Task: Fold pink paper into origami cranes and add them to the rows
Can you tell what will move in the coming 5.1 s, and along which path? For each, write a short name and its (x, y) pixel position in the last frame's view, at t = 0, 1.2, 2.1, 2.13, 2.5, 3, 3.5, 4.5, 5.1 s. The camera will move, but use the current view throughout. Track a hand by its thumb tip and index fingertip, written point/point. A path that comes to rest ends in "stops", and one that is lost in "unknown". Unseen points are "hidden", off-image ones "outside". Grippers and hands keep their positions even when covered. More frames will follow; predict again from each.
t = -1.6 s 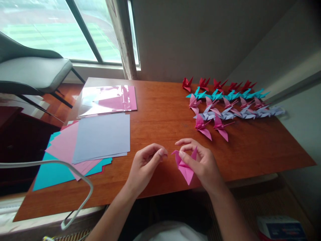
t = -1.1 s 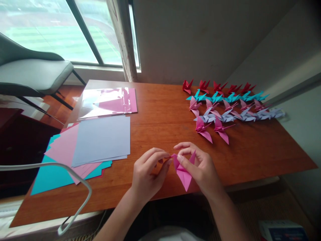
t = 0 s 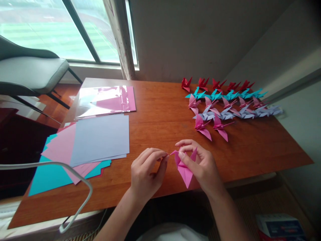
pink origami crane: (185, 165) (183, 170) (183, 169) (183, 169) (182, 167) (176, 163) (175, 156) (175, 152) (173, 152)
left hand: (166, 158)/(169, 159) (171, 161)/(171, 166) (171, 161)/(170, 167) (171, 160)/(170, 166) (171, 159)/(170, 163) (166, 158)/(167, 162) (165, 155)/(168, 156) (168, 154)/(165, 145) (171, 157)/(168, 164)
right hand: (179, 153)/(179, 157) (174, 159)/(174, 161) (174, 160)/(175, 162) (174, 159)/(175, 162) (175, 159)/(175, 161) (181, 156)/(178, 154) (184, 154)/(183, 154) (185, 160)/(182, 158) (189, 153)/(186, 146)

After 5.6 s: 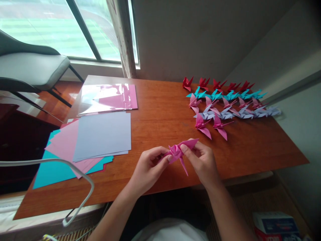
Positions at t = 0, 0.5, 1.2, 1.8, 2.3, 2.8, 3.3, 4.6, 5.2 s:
left hand: (175, 157)/(172, 162) (173, 159)/(172, 161) (175, 160)/(173, 166) (174, 157)/(171, 164) (177, 160)/(174, 166) (177, 161)/(171, 167) (177, 162)/(168, 170) (176, 162)/(170, 170) (177, 162)/(174, 167)
right hand: (181, 147)/(179, 150) (182, 143)/(182, 153) (188, 142)/(188, 148) (191, 140)/(190, 150) (193, 139)/(193, 150) (193, 139)/(194, 147) (194, 139)/(193, 149) (193, 140)/(195, 149) (191, 140)/(193, 153)

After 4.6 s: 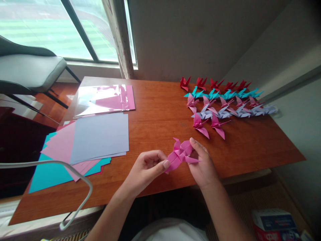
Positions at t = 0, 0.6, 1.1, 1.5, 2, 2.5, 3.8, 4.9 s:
pink origami crane: (180, 153) (178, 155) (167, 146) (170, 148) (172, 155) (171, 155) (167, 151) (167, 151)
left hand: (173, 163)/(167, 171) (175, 162)/(172, 168) (166, 152)/(166, 156) (167, 153)/(166, 150) (169, 158)/(170, 156) (171, 159)/(167, 154) (165, 154)/(164, 152) (166, 153)/(164, 150)
right hand: (190, 140)/(193, 149) (189, 140)/(191, 152) (174, 160)/(182, 143) (173, 155)/(172, 146) (172, 163)/(169, 152) (173, 161)/(169, 151) (171, 155)/(164, 148) (171, 156)/(167, 149)

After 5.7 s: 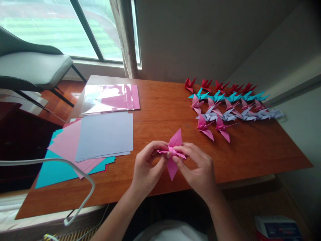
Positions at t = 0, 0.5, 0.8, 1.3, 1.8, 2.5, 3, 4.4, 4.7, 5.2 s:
pink origami crane: (173, 152) (174, 152) (175, 151) (177, 152) (177, 145) (182, 148) (184, 151) (194, 146) (233, 143) (245, 134)
left hand: (171, 155)/(169, 151) (170, 154)/(171, 151) (171, 155)/(172, 151) (173, 154)/(172, 150) (177, 159)/(174, 167) (178, 160)/(172, 169) (179, 162)/(177, 166) (175, 154)/(176, 162) (175, 155)/(175, 159) (176, 154)/(175, 157)
right hand: (176, 156)/(173, 152) (177, 156)/(174, 151) (178, 155)/(175, 150) (185, 152)/(183, 152) (187, 151)/(185, 149) (197, 138)/(193, 146) (192, 136)/(193, 147) (204, 148)/(204, 146) (249, 147)/(248, 144) (257, 133)/(254, 133)

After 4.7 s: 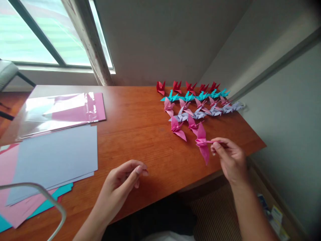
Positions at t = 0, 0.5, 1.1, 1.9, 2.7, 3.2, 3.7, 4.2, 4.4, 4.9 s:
pink origami crane: (202, 142) (214, 130) (212, 127) stops
right hand: (214, 144)/(213, 141) (222, 128)/(221, 128) (219, 124)/(218, 123) (219, 122)/(218, 121) (218, 122)/(217, 121) stops

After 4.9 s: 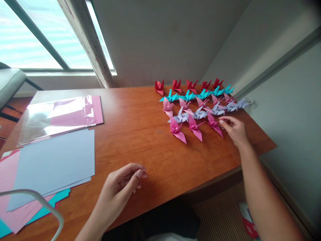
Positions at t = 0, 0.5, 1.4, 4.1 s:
right hand: (219, 121)/(219, 119) (222, 122)/(222, 118) (215, 131)/(217, 129) (135, 157)/(132, 164)

